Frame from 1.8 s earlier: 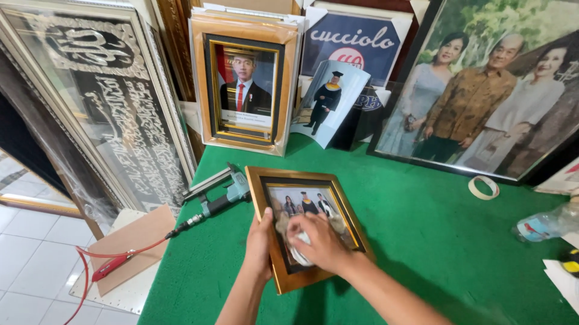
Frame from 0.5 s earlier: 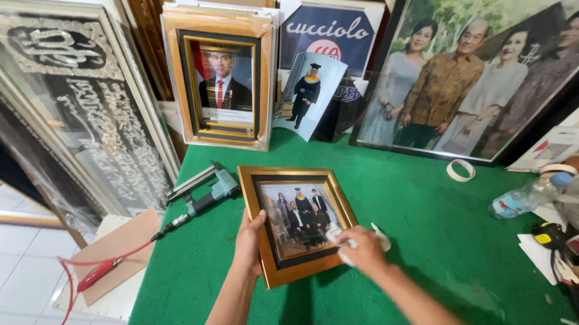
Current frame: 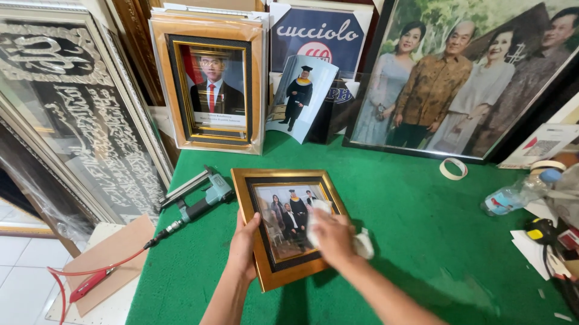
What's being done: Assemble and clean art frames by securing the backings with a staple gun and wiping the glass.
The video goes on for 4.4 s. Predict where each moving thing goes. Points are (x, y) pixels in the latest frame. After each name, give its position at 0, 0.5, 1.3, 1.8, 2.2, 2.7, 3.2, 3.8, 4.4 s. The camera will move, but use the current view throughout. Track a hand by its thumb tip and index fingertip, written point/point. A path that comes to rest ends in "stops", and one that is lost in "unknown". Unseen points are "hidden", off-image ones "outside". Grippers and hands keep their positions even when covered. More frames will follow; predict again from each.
gold-framed graduation family photo: (291, 224) (295, 223) (288, 225) (291, 234) (330, 223) (386, 154) (395, 124) (398, 116) (444, 95)
white wiping cloth: (333, 227) (291, 211) (332, 213) (359, 251) (441, 271) stops
left hand: (258, 213)/(253, 201) (255, 214)/(243, 205) (248, 217)/(242, 205) (250, 226)/(259, 218) (264, 213)/(280, 205) (289, 109)/(285, 118) (275, 72)/(295, 95) (278, 64)/(299, 90) (372, 62)/(347, 59)
right hand: (314, 227)/(311, 213) (270, 223)/(258, 202) (311, 209)/(316, 195) (351, 251)/(345, 243) (426, 211)/(411, 210) (523, 122)/(502, 146) outside/(537, 107) outside/(541, 100) (566, 95)/(569, 86)

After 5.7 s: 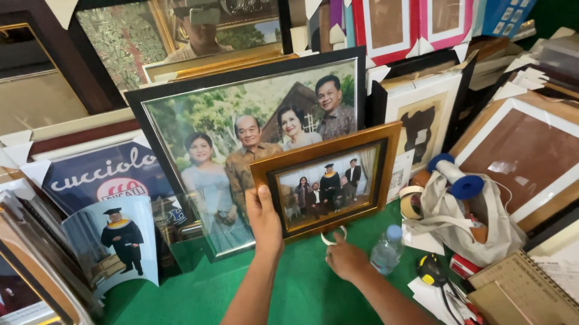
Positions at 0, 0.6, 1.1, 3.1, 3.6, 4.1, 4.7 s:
gold-framed graduation family photo: (326, 185) (331, 196) (335, 195) (351, 177) stops
thin roll of white tape: (333, 235) (326, 265) stops
empty gold frame with grey back: (27, 280) (27, 280) (27, 280) (27, 280) (33, 260) (33, 270) outside
left hand: (261, 189)/(266, 200) (279, 197)/(284, 207) (286, 189)/(286, 191) unknown
right hand: (327, 258)/(331, 261) (350, 214)/(343, 204) (351, 189)/(360, 179) outside outside outside outside

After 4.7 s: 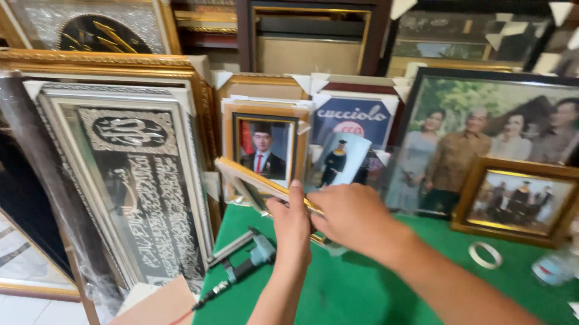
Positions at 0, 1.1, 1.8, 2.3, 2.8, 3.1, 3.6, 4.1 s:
empty gold frame with grey back: (276, 200) (358, 311) (352, 292) stops
clear glass pane: (403, 174) (403, 174) (403, 174) (403, 174) (404, 174) (403, 172) (407, 167) (418, 158)
left hand: (292, 181)/(293, 196) (305, 297)/(297, 296) (324, 252)/(343, 278) (368, 244)/(369, 250) (365, 243)/(365, 250) (364, 248)/(363, 255) (351, 256)/(351, 263) (345, 255)/(347, 262)
right hand: (313, 217)/(321, 216) (436, 315)/(437, 314) (434, 225)/(449, 245) (396, 154)/(392, 138) (392, 159)/(393, 152) (394, 153)/(393, 151) (402, 140)/(402, 139) (422, 128)/(420, 130)

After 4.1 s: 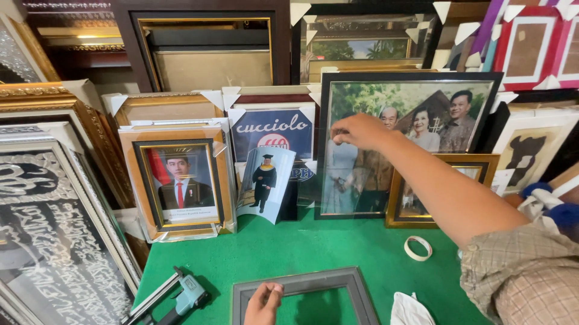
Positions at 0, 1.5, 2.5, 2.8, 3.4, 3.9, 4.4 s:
white wiping cloth: (412, 311) (412, 311) (412, 311) (412, 311) (412, 311) (418, 309) (325, 276)
clear glass pane: (337, 172) (357, 297) (362, 292) (361, 290) (341, 296) (321, 280) (309, 300)
plastic water bottle with blue cap: hidden (485, 240) (420, 252) (453, 244) (494, 290) (488, 287) (488, 287)
left hand: (278, 285)/(282, 292) (366, 287)/(362, 273) (378, 292)/(364, 271) (368, 295)/(358, 276) outside/(327, 303) (280, 294)/(290, 266) outside/(277, 300)
right hand: (334, 141)/(334, 142) (469, 249)/(500, 234) (443, 258)/(419, 234) (459, 264)/(453, 228) (482, 301)/(510, 302) (434, 313)/(434, 302) (330, 298)/(319, 285)

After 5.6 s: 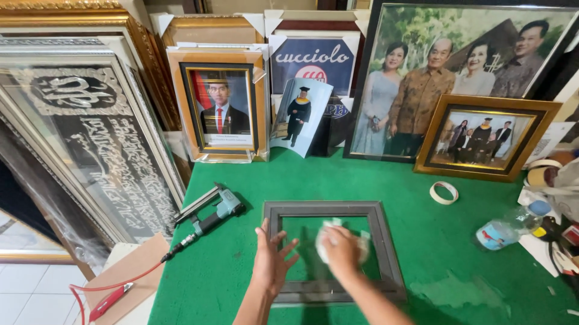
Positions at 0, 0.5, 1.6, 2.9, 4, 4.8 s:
white wiping cloth: (339, 242) (322, 231) (321, 211) (367, 217) (344, 221) (319, 203)
clear glass pane: (312, 253) (309, 251) (336, 247) (355, 254) (331, 239) (327, 239)
left hand: (257, 230)/(272, 220) (257, 226)/(283, 218) (312, 239)/(318, 224) (350, 230)/(337, 238) (315, 235)/(295, 244) (306, 230)/(312, 227)
right hand: (324, 237)/(323, 228) (312, 229)/(310, 220) (317, 221)/(316, 205) (367, 193)/(373, 203) (355, 205)/(356, 213) (326, 191)/(320, 192)

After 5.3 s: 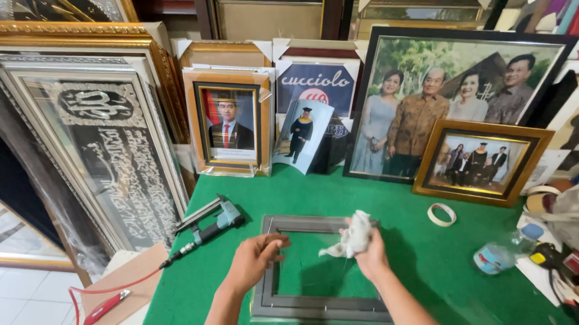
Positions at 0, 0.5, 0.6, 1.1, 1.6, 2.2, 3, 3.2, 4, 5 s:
white wiping cloth: (353, 237) (347, 202) (331, 214) (398, 208) (323, 209) (272, 263) (290, 260) (314, 246) (328, 260) (323, 284)
clear glass pane: (312, 257) (340, 234) (337, 237) (328, 236) (323, 244) (302, 250) (311, 250) (309, 246) (298, 241) (338, 250)
left hand: (279, 237)/(287, 237) (325, 240)/(317, 214) (324, 232)/(317, 229) (317, 227)/(320, 227) (292, 214)/(329, 222) (270, 243)/(289, 211) (283, 216)/(311, 225) (279, 216)/(316, 223) (258, 225)/(261, 213) (288, 228)/(289, 218)
right hand: (375, 218)/(361, 212) (363, 175)/(361, 195) (346, 187)/(347, 202) (421, 195)/(404, 200) (318, 177)/(319, 195) (268, 275)/(259, 249) (286, 261)/(282, 240) (306, 245)/(307, 229) (320, 260)/(325, 244) (320, 284)/(320, 262)

